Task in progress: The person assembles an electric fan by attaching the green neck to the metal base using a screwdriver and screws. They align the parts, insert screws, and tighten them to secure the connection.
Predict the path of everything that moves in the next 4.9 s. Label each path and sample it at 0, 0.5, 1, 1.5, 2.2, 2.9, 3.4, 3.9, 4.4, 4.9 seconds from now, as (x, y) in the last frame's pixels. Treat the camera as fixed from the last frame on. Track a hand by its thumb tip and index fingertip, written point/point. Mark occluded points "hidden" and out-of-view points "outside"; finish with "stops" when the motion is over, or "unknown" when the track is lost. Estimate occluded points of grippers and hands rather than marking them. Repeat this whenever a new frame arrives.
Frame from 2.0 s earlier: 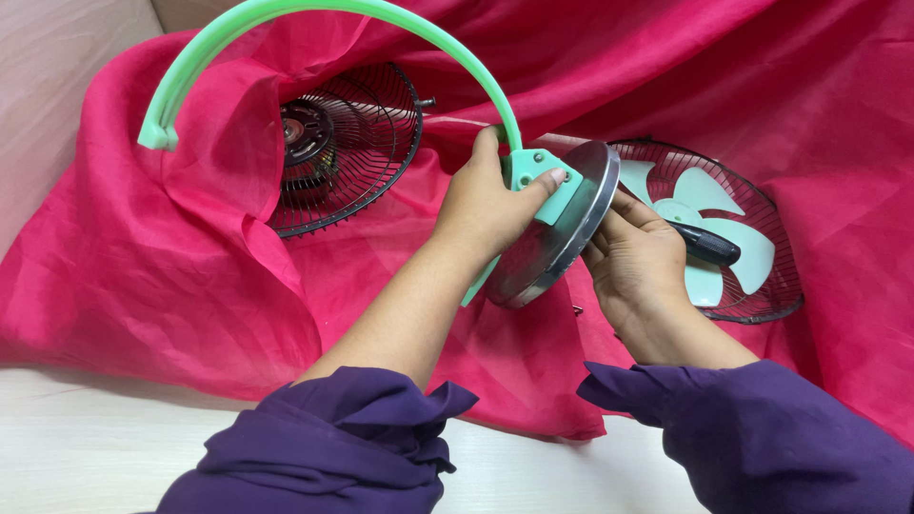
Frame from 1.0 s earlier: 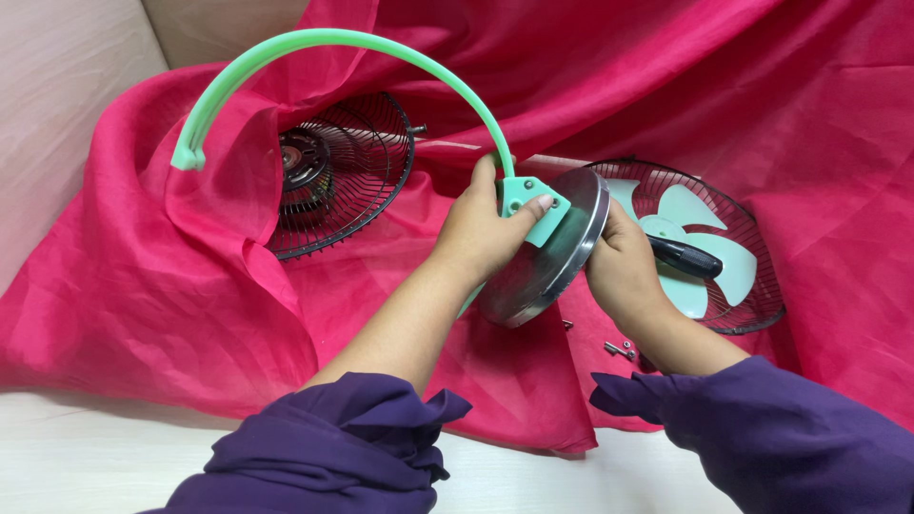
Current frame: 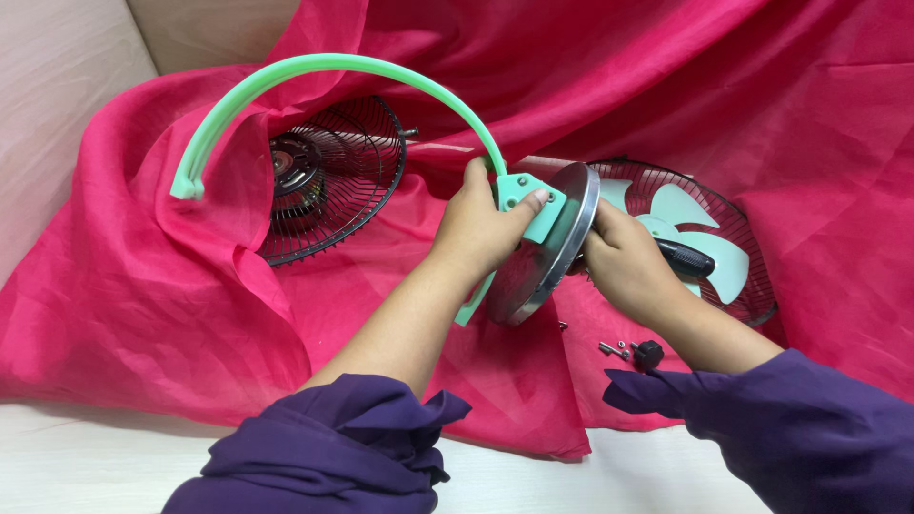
green curved fan neck: (518, 188) (519, 186) (520, 167) (513, 163) (515, 154) (512, 169) (514, 166) (513, 189) (512, 205) (508, 209)
round metal fan base: (547, 248) (546, 249) (554, 231) (543, 231) (550, 219) (537, 237) (547, 227) (536, 227) (531, 240) (527, 249)
left hand: (543, 196)/(494, 167) (542, 195)/(512, 162) (547, 173)/(507, 140) (536, 166)/(488, 128) (541, 160)/(496, 131) (538, 177)/(487, 139) (539, 167)/(498, 168) (510, 136)/(498, 145) (515, 181)/(505, 154) (509, 182)/(503, 155)
right hand: (570, 221)/(549, 220) (583, 222)/(575, 243) (580, 201)/(566, 196) (573, 190)/(555, 193) (577, 178)/(578, 168) (566, 200)/(557, 199) (583, 199)/(579, 187) (563, 193)/(552, 181) (559, 214)/(548, 204) (562, 216)/(546, 205)

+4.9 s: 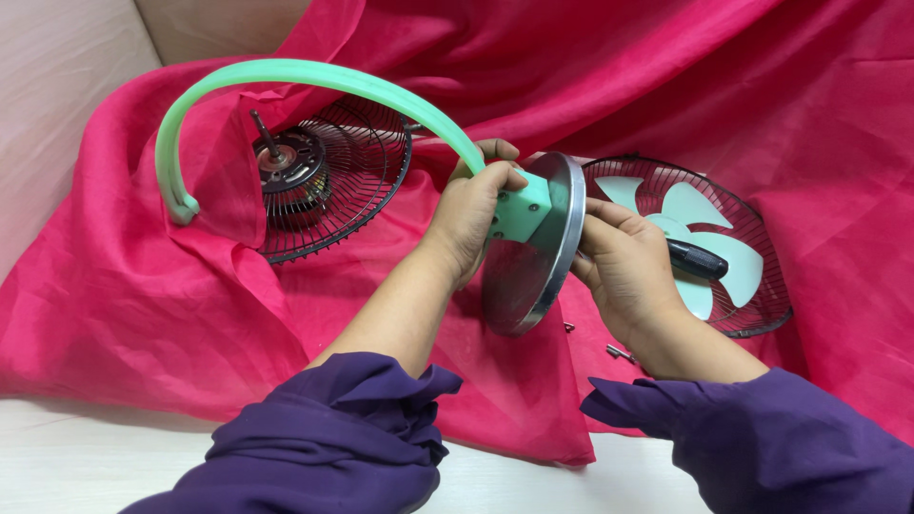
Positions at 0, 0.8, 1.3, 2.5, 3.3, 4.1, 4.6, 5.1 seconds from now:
green curved fan neck: (517, 206) (508, 204) (508, 188) (542, 200) (505, 192) (507, 190) (509, 197) (516, 203)
round metal fan base: (537, 247) (528, 240) (533, 246) (555, 256) (511, 244) (522, 245) (524, 248) (530, 248)
left hand: (518, 177)/(512, 149) (508, 171)/(501, 152) (497, 123)/(489, 143) (541, 140)/(502, 138) (491, 132)/(476, 128) (489, 130)/(482, 131) (498, 133)/(483, 129) (509, 142)/(489, 135)
right hand: (573, 213)/(557, 201) (560, 223)/(543, 216) (568, 213)/(560, 211) (593, 208)/(577, 208) (559, 208)/(548, 198) stops

